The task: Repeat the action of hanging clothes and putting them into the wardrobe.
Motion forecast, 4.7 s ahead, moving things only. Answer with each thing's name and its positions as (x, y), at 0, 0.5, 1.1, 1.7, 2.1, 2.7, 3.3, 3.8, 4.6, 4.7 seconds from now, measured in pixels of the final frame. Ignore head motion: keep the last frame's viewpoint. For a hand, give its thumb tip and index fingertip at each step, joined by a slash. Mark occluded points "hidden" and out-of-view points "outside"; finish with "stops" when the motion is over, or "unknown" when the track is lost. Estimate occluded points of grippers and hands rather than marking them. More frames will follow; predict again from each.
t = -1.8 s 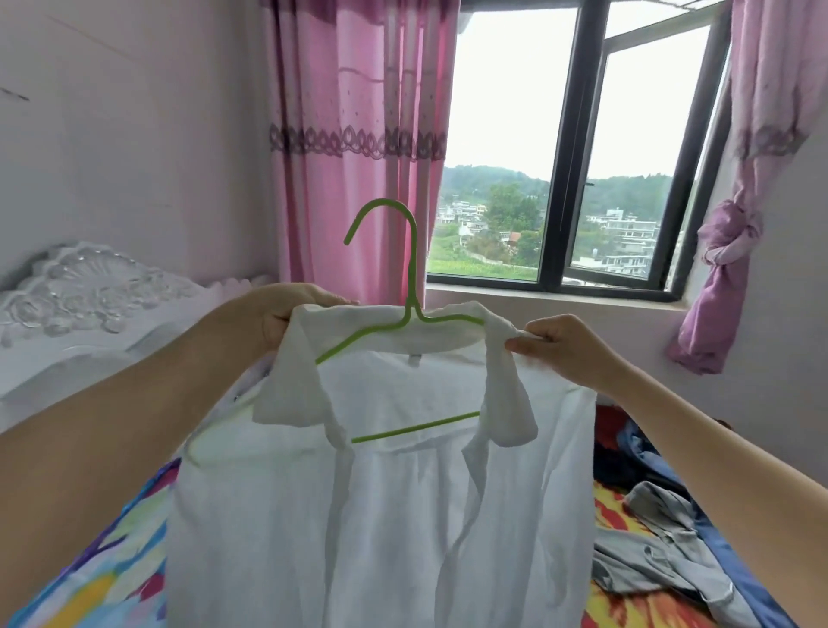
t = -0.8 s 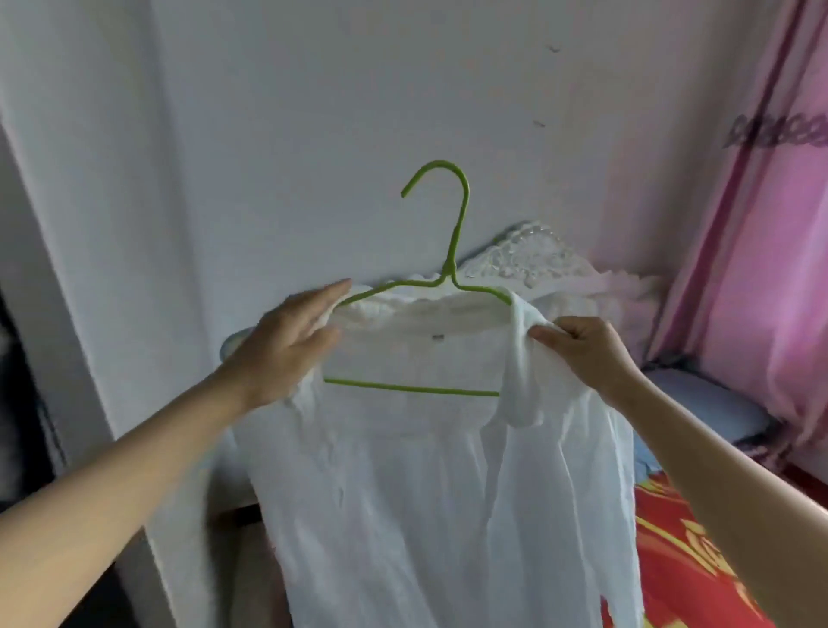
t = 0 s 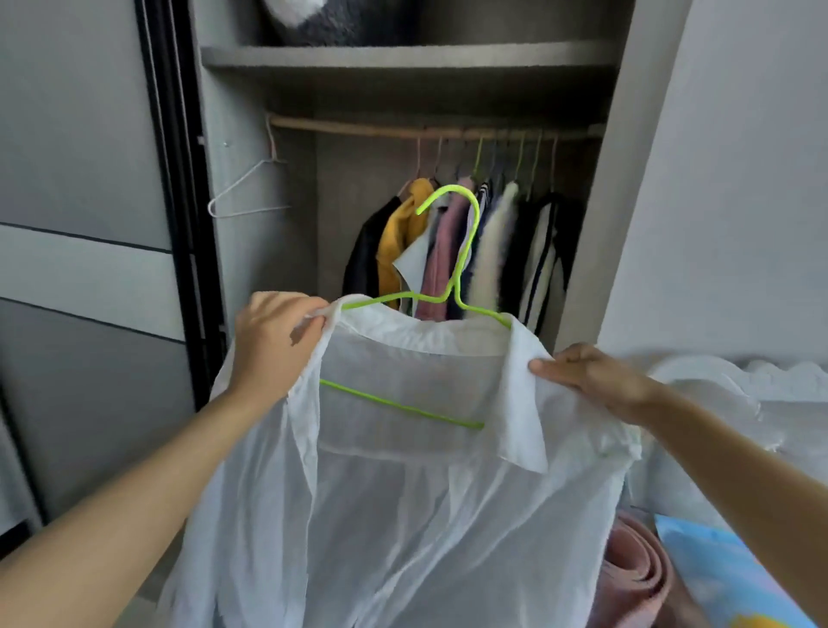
white shirt: (408, 486) (326, 364) (271, 263) (294, 258) (309, 253) (305, 272) (273, 271) stops
green hanger: (454, 293) (335, 230) (326, 168) (380, 141) (382, 152) (379, 166) (369, 164) stops
pink hanger: (269, 166) (269, 166) (269, 166) (269, 166) (269, 166) (269, 166) (269, 166) (269, 164) (289, 179) (298, 204)
left hand: (320, 312)/(330, 305) (225, 283)/(212, 267) (203, 224)/(189, 197) (208, 210)/(193, 178) (207, 210)/(190, 178) (209, 214)/(192, 177) (188, 210)/(173, 178) (185, 217)/(174, 180) (215, 245)/(212, 218) (248, 271)/(246, 239)
right hand: (523, 369)/(545, 404) (368, 281)/(365, 307) (332, 210)/(326, 220) (378, 156)/(392, 165) (380, 167)/(396, 175) (374, 189)/(387, 189) (293, 198)/(317, 201) (228, 194)/(236, 200) (311, 242)/(315, 240) (331, 270)/(321, 262)

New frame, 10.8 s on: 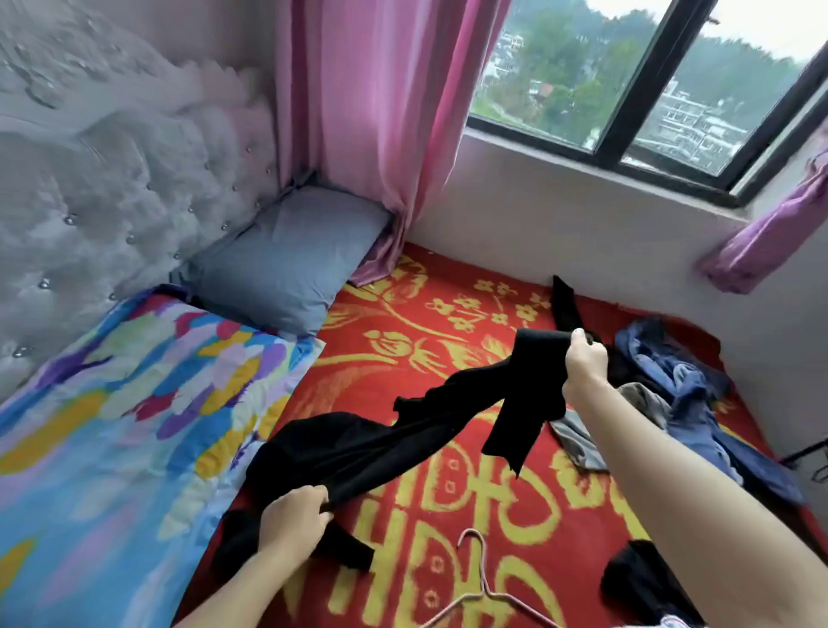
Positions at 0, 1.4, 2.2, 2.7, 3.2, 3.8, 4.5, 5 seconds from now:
pink hanger: (486, 593) (486, 593) (486, 593) (486, 593) (486, 593) outside (712, 452) (725, 433)
black sweater: (388, 440) (463, 500) (462, 423) (464, 405) (451, 468) (476, 462) (451, 500) (438, 500)
left hand: (337, 498)/(334, 488) (413, 465)/(409, 448) (416, 356)/(407, 350) (400, 435)/(396, 434) (405, 544)/(385, 543) (404, 515)/(401, 515) (446, 405)/(434, 407) (475, 335)/(441, 355)
right hand: (578, 328)/(570, 335) (506, 481)/(512, 471) (548, 376)/(555, 377) (532, 470)/(534, 470) (504, 589)/(514, 576) outside (680, 438)/(680, 458) (693, 423)/(697, 440)

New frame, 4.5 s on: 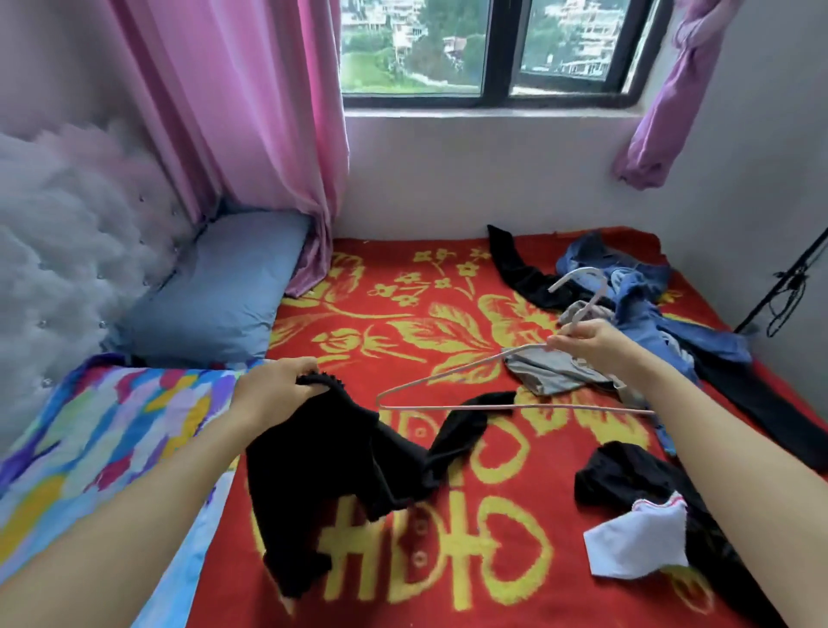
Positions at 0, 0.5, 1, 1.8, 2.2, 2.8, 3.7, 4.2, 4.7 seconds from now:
pink hanger: (563, 339) (558, 319) (590, 308) (570, 310) (556, 311) (516, 346) (501, 301) (487, 266) (420, 297)
black sweater: (336, 460) (294, 462) (288, 411) (261, 428) (243, 428) (247, 432) (216, 443) (232, 467) (223, 472)
left hand: (325, 377)/(314, 382) (302, 306)/(264, 334) (282, 229)/(234, 255) (245, 207)/(213, 241) (251, 208)/(219, 234) (228, 261)/(212, 260) (198, 222)/(211, 216) (225, 287)/(235, 290) (285, 294)/(300, 258)
right hand: (540, 336)/(546, 354) (541, 319)/(541, 333) (571, 297)/(572, 319) (558, 311)/(551, 324) (534, 313)/(532, 326) (502, 356)/(477, 354) (482, 307)/(468, 319) (440, 267)/(450, 293) (397, 289)/(393, 329)

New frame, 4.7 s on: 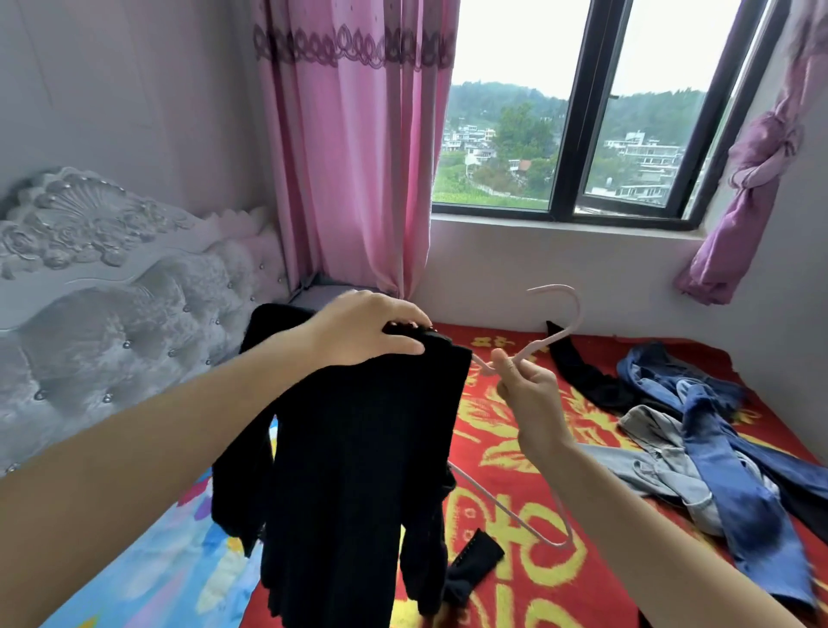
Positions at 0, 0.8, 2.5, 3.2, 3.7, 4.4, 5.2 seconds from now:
pink hanger: (511, 360) (516, 339) (294, 246) (216, 267) (340, 289) (282, 231) (236, 205)
black sweater: (356, 466) (379, 464) (358, 428) (322, 419) (380, 452) (344, 385) (367, 394)
left hand: (422, 341)/(431, 318) (404, 337)/(402, 324) (217, 287)/(216, 268) (217, 246)/(212, 291) (360, 285)/(323, 294) (305, 216)/(283, 254) (252, 200)/(233, 248)
right hand: (496, 351)/(493, 379) (497, 329)/(506, 355) (554, 411)/(595, 410) (476, 391)/(511, 395) (385, 313)/(397, 316) (481, 307)/(482, 248) (489, 252)/(484, 279)

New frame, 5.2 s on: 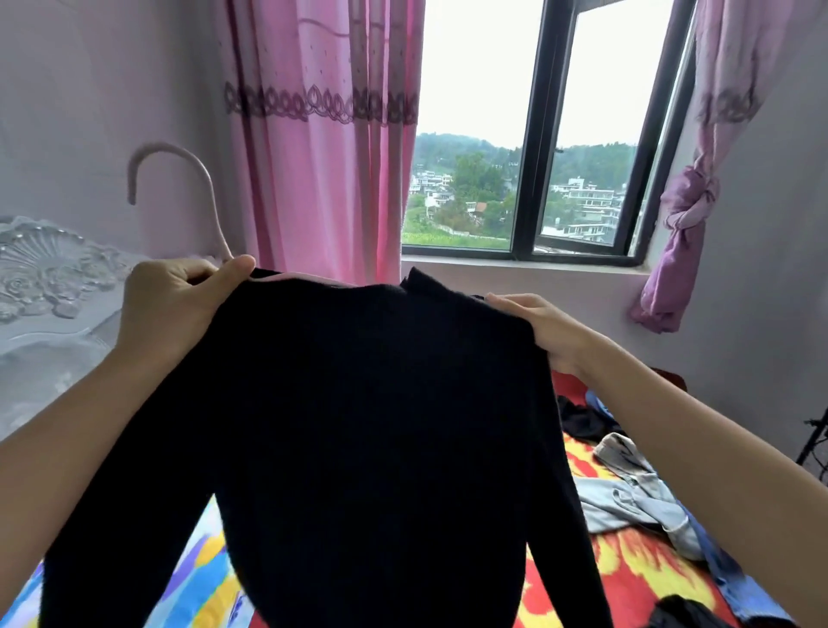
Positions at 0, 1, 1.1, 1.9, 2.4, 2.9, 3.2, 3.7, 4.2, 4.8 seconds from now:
pink hanger: (233, 263) (339, 295) (338, 292) (342, 345) hidden hidden hidden hidden hidden hidden
black sweater: (369, 447) (339, 452) (343, 443) (346, 541) hidden hidden hidden hidden hidden hidden
left hand: (249, 257)/(229, 305) (214, 297)/(177, 339) (226, 296)/(186, 339) (123, 525)/(97, 537) unknown
right hand: (479, 300)/(476, 325) (370, 304)/(380, 321) (369, 305)/(377, 322) (340, 354)/(353, 382) unknown

